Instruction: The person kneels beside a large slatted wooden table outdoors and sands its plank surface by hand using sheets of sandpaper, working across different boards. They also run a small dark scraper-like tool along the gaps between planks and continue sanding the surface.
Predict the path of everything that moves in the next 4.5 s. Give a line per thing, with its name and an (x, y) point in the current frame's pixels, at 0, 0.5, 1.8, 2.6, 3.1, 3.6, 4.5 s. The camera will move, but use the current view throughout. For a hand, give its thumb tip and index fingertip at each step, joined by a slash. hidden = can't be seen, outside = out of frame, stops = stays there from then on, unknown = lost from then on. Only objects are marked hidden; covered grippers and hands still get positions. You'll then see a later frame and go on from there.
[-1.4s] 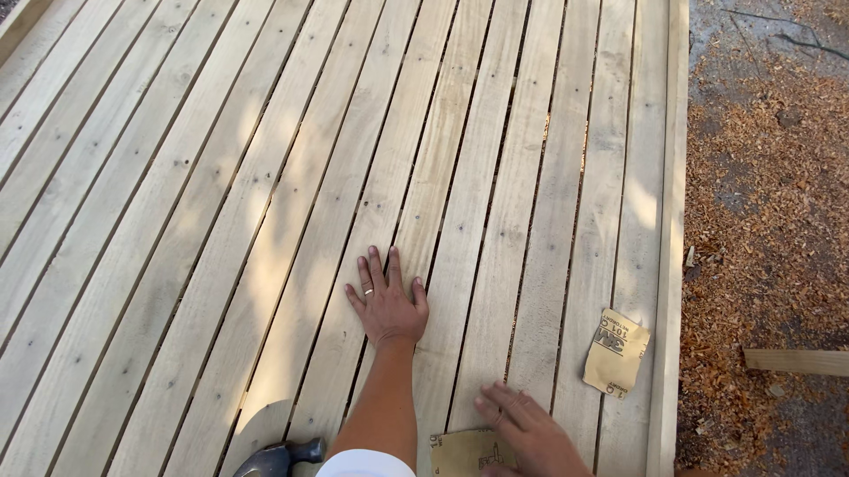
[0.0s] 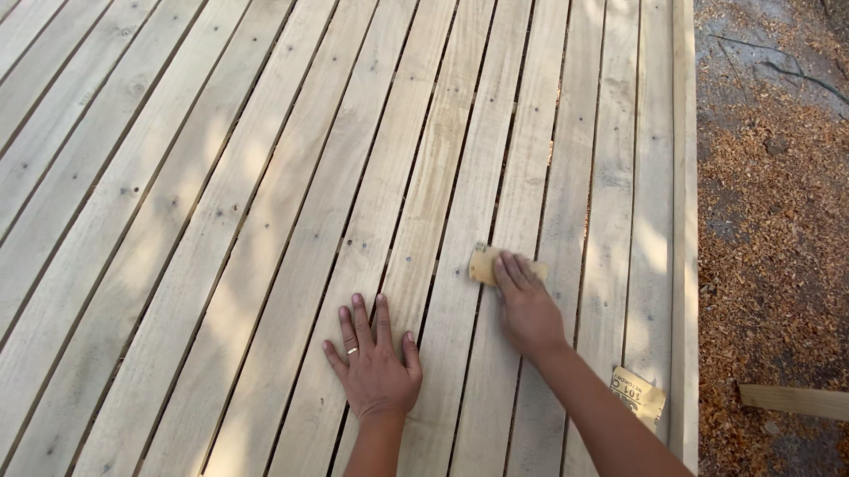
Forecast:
folded tan sandpaper sheet: (504, 268) (484, 296) (473, 237) (396, 468) (407, 383) (391, 359) (421, 409)
left hand: (405, 337)/(376, 297) (406, 326)/(381, 286) (338, 356)/(307, 320) (325, 355)/(306, 320) (321, 358)/(296, 325) (316, 355)/(290, 322) (310, 356)/(290, 322)
right hand: (508, 293)/(502, 262) (479, 320)/(473, 286) (461, 251)/(460, 223) (404, 458)/(369, 441) (416, 395)/(389, 370) (397, 386)/(373, 356) (373, 428)/(367, 392)

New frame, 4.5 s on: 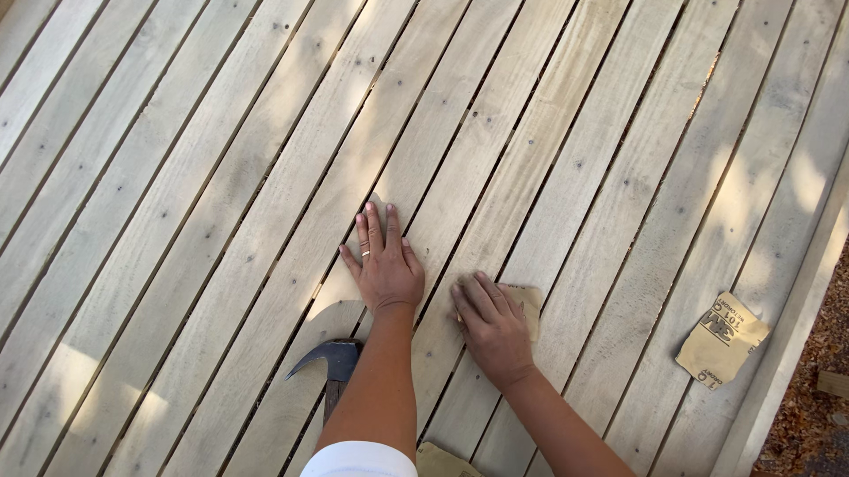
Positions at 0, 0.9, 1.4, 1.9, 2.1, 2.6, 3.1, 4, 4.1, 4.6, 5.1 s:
folded tan sandpaper sheet: (500, 311) (491, 271) (488, 306) (487, 352) (475, 308) (462, 319) (489, 332) (514, 327) (515, 350) (517, 306) (509, 271)
right hand: (452, 317)/(453, 285) (457, 292)/(454, 262) (460, 327)/(451, 294) (459, 360)/(448, 325) (447, 345)/(437, 312) (443, 364)/(428, 331) (462, 355)/(449, 321) (482, 343)/(473, 308) (488, 359)/(476, 324) (484, 314)/(475, 281) (481, 296)/(474, 267)

